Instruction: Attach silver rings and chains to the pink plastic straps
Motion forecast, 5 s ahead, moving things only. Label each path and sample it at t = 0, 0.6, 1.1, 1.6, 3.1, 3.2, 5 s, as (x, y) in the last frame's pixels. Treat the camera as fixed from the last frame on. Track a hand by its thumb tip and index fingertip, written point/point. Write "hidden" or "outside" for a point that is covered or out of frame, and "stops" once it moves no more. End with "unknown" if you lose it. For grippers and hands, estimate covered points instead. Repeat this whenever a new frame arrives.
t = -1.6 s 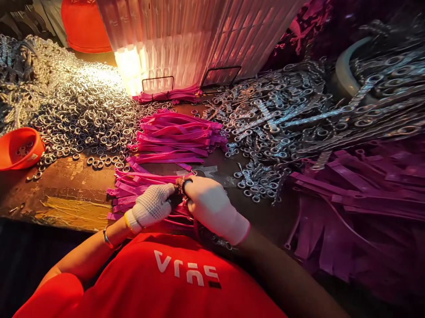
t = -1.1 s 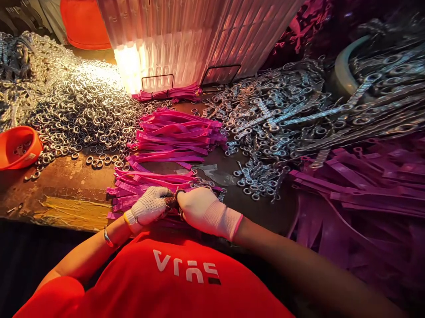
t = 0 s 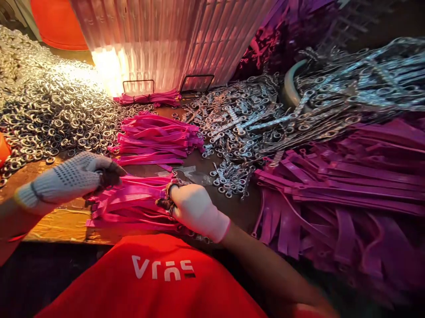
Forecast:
handful of silver rings: hidden (152, 204) (148, 215) hidden (123, 201) (131, 206) (134, 201)
pink plastic strap: hidden hidden hidden hidden (149, 204) (156, 215) (157, 212)
silver chain link: hidden hidden (177, 207) (166, 204) (174, 219) (165, 189) (164, 192)
left hand: (122, 181)/(125, 182) (166, 192)/(167, 185) (164, 197)/(163, 205) (166, 202)/(157, 213) (129, 181)/(133, 179) (140, 180)/(142, 188) (149, 191)/(151, 193)
right hand: (164, 204)/(173, 200) (223, 179)/(224, 177) (193, 191)/(182, 180) (176, 206)/(176, 211) (167, 218)/(172, 225) (163, 193)/(155, 195) (161, 194)/(165, 191)

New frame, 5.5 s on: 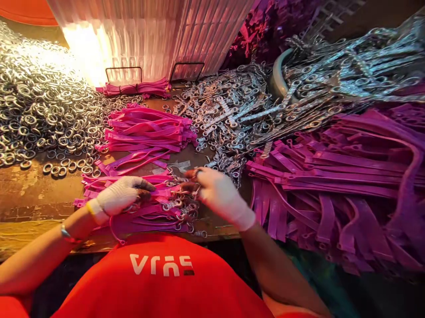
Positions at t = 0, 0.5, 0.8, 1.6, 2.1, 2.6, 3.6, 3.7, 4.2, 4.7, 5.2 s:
handful of silver rings: (135, 205) (133, 197) (133, 204) (131, 226) (141, 230) (125, 212) (121, 195) (120, 193) hidden hidden hidden
pink plastic strap: hidden hidden hidden hidden hidden hidden (133, 195) (130, 230) (139, 228) (147, 227) (150, 226)
silver chain link: hidden hidden (209, 171) (160, 205) (161, 211) (153, 173) (134, 234) (146, 208) (154, 185) (160, 193) (155, 209)
left hand: (149, 195)/(154, 192) (144, 193)/(151, 187) (136, 212)/(151, 206) (155, 206)/(147, 218) (163, 210)/(154, 217) (130, 189)/(135, 189) unknown

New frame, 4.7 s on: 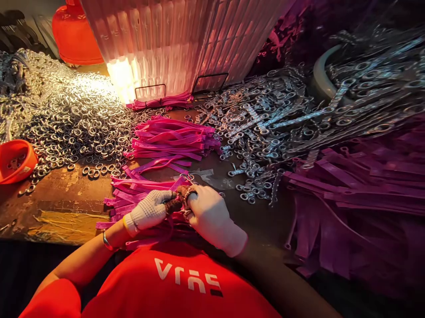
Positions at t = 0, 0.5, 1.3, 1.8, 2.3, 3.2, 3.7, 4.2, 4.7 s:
handful of silver rings: hidden hidden (168, 201) (171, 226) (156, 240) (164, 248) (166, 229) (167, 212) (168, 197)
silver chain link: (182, 198) (177, 214) hidden hidden hidden hidden hidden hidden hidden
silver chain link: hidden hidden hidden (238, 181) (182, 219) (182, 230) (181, 187) (186, 192) (183, 179)
left hand: (183, 203)/(176, 211) (179, 211)/(175, 218) (175, 185)/(181, 186) (188, 207)/(194, 195) (185, 236)/(191, 234) (180, 252)/(184, 247) (162, 211)/(173, 204) (146, 196)/(143, 195) (182, 179)/(188, 172)
right hand: (191, 203)/(186, 201) (186, 217)/(186, 214) (247, 185)/(250, 185) (238, 186)/(234, 182) (179, 212)/(178, 211) (179, 220)/(174, 225) (188, 192)/(171, 182) (195, 202)/(189, 201) (183, 181)/(175, 171)

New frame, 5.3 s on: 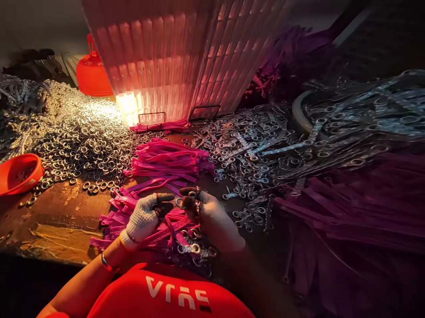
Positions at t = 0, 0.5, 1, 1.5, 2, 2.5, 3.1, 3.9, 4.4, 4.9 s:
handful of silver rings: hidden hidden hidden hidden hidden hidden hidden hidden (165, 213) (168, 225)
pink plastic strap: hidden hidden (171, 225) (168, 185) (168, 213) (169, 232) (169, 226) (160, 223) hidden hidden
silver chain link: (179, 202) (183, 206) (187, 186) (172, 184) (183, 242) (177, 204) (180, 208) (191, 236) hidden hidden
left hand: (172, 204)/(175, 201) (183, 205)/(178, 211) (190, 180)/(183, 186) (165, 183)/(164, 185) (155, 180)/(158, 184) (174, 201)/(166, 213) (177, 212)/(171, 219) (138, 205)/(138, 210) (176, 196)/(185, 200) (186, 202)/(182, 215)
right hand: (183, 198)/(180, 193) (193, 219)/(183, 213) (193, 191)/(186, 186) (176, 183)/(175, 184) (180, 248)/(177, 242) (191, 215)/(182, 213) (197, 219)/(185, 214) (202, 242)/(198, 243) (242, 195)/(241, 194) (235, 194)/(235, 192)

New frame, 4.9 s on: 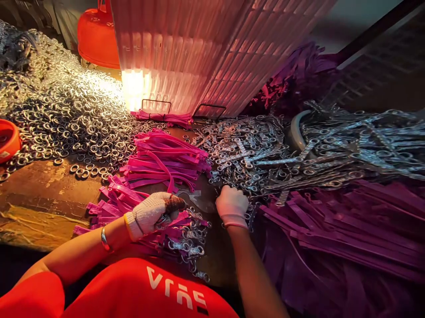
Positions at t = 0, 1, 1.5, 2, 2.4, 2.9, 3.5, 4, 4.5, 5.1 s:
handful of silver rings: (163, 221) (158, 225) hidden hidden hidden hidden hidden hidden (152, 226) (144, 235)
pink plastic strap: hidden hidden hidden (152, 212) (184, 194) (162, 233) (161, 233) (159, 205) hidden hidden
silver chain link: hidden (181, 212) (181, 207) (209, 204) (195, 204) (182, 209) (173, 215) (196, 218) hidden hidden
silver chain link: hidden hidden hidden hidden hidden hidden hidden hidden (225, 223) (175, 214)
left hand: (185, 200)/(178, 212) (181, 205)/(175, 215) (185, 198)/(175, 211) (169, 204)/(174, 202) (186, 194)/(180, 203) (177, 214)/(177, 219) (171, 217)/(167, 225) (142, 196)/(144, 191) (173, 205)/(184, 210) (176, 221)/(166, 230)
right hand: (225, 195)/(224, 193) (196, 220)/(184, 212) (179, 214)/(181, 222) (212, 203)/(202, 201) (202, 217)/(187, 201) (191, 216)/(186, 218) (181, 228)/(181, 224) (209, 222)/(203, 213) (230, 229)/(218, 219) (182, 216)/(169, 191)

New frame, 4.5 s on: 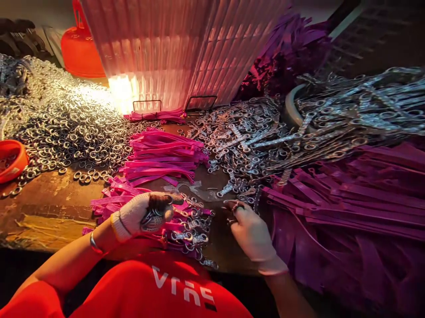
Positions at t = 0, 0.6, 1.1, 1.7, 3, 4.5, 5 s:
handful of silver rings: (153, 218) (144, 226) (150, 225) hidden hidden hidden hidden
pink plastic strap: hidden hidden hidden hidden (139, 172) (171, 208) (172, 212)
silver chain link: (229, 210) (172, 204) (172, 198) (174, 210) (162, 185) (180, 192) (181, 193)
left hand: (169, 197)/(183, 201) (173, 210)/(165, 220) (169, 199)/(169, 208) (172, 203)/(162, 213) (123, 175)/(128, 173) (182, 196)/(181, 203) (178, 203)/(187, 204)
right hand: (235, 216)/(222, 208) (180, 206)/(165, 184) (170, 194)/(172, 180) (179, 221)/(181, 221) (164, 187)/(159, 185) (185, 200)/(184, 202) (191, 204)/(187, 202)

